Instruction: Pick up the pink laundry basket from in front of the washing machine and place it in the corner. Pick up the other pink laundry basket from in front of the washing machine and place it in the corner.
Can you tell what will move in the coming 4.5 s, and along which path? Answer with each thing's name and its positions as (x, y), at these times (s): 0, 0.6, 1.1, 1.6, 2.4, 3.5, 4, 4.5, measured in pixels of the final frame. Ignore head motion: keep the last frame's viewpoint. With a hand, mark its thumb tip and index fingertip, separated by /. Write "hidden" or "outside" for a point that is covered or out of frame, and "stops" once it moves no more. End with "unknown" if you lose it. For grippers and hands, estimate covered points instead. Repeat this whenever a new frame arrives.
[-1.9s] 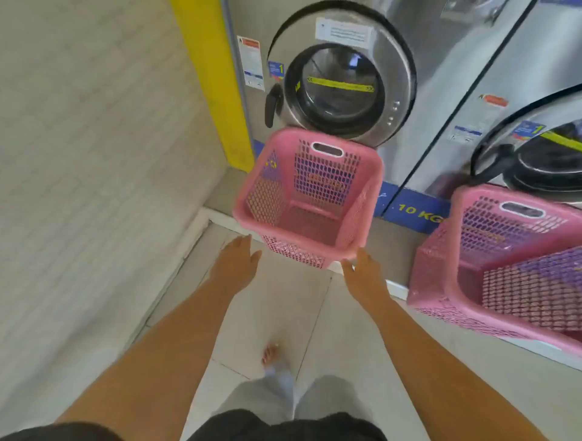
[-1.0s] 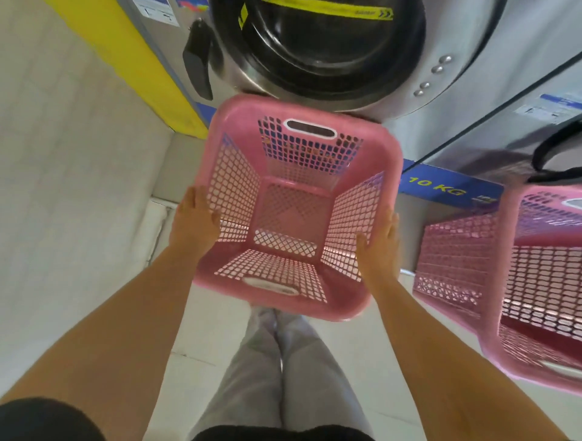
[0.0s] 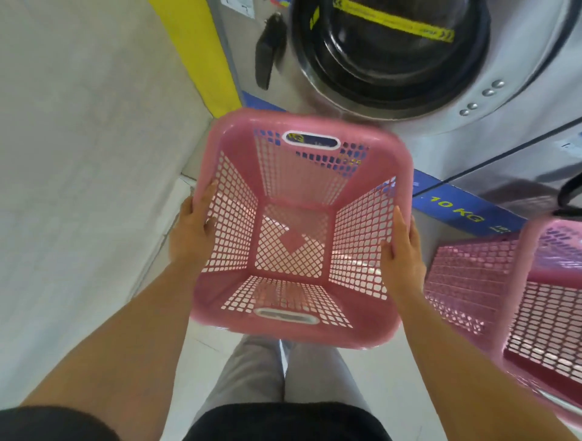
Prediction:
pink square laundry basket: (298, 232) (204, 288) (119, 372) (110, 388) (120, 375) (106, 374) stops
left hand: (209, 220)/(210, 181) (81, 356)/(54, 320) outside outside outside outside outside outside/(421, 428)
right hand: (386, 245)/(395, 208) (270, 268)/(256, 230) (130, 338)/(94, 320) (99, 357)/(67, 346) (107, 354)/(81, 346) (116, 422)/(109, 389) outside/(330, 416) outside

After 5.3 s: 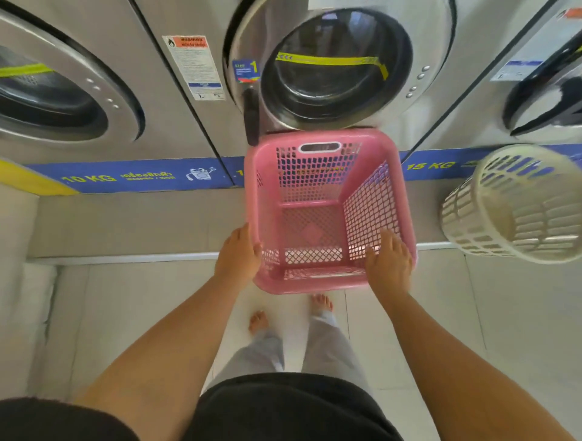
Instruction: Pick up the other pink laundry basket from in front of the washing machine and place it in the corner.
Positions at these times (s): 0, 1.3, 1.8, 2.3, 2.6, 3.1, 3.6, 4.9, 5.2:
pink square laundry basket: (326, 214) (307, 248) (253, 287) (143, 392) outside outside outside outside outside
left hand: (258, 244)/(247, 224) (242, 252)/(238, 222) (148, 382)/(128, 351) outside outside unknown
right hand: (372, 251)/(384, 232) (392, 225)/(381, 199) (313, 265)/(294, 240) (142, 406)/(98, 395) outside outside outside outside outside

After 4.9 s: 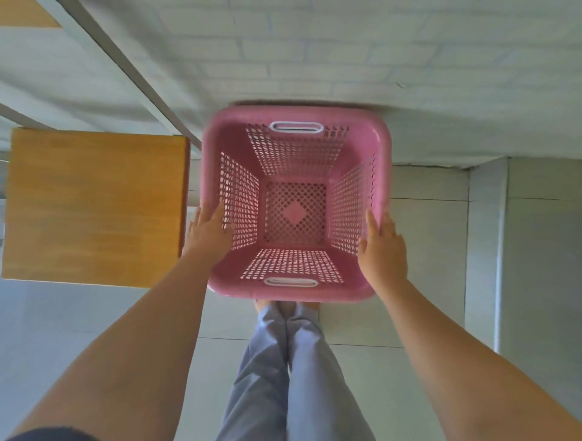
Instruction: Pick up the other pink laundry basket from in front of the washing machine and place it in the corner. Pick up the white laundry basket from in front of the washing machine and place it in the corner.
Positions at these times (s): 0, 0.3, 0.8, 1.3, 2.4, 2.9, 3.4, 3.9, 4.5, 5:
left hand: (230, 223)/(220, 199) (233, 233)/(221, 206) (254, 301)/(242, 256) (276, 408)/(281, 349) outside outside outside outside outside outside
right hand: (364, 237)/(372, 207) (367, 250)/(379, 217) (416, 335)/(444, 294) outside outside outside outside outside outside outside

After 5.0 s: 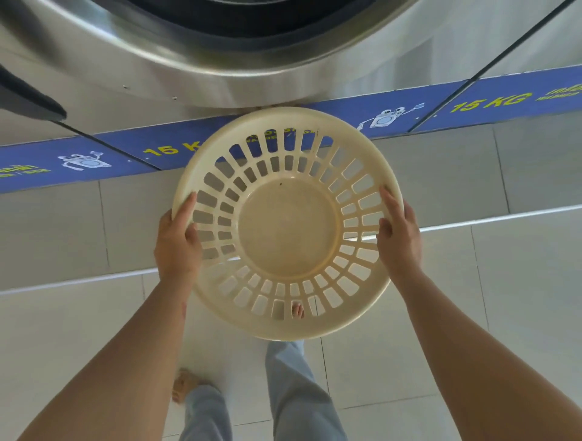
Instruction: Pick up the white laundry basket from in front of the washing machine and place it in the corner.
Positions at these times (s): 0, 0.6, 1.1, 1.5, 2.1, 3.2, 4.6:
round off-white laundry basket: (287, 225) (138, 371) outside outside outside outside outside
left hand: (190, 225)/(190, 194) outside outside outside outside outside outside
right hand: (387, 223)/(384, 189) (287, 351)/(263, 298) outside outside outside outside outside

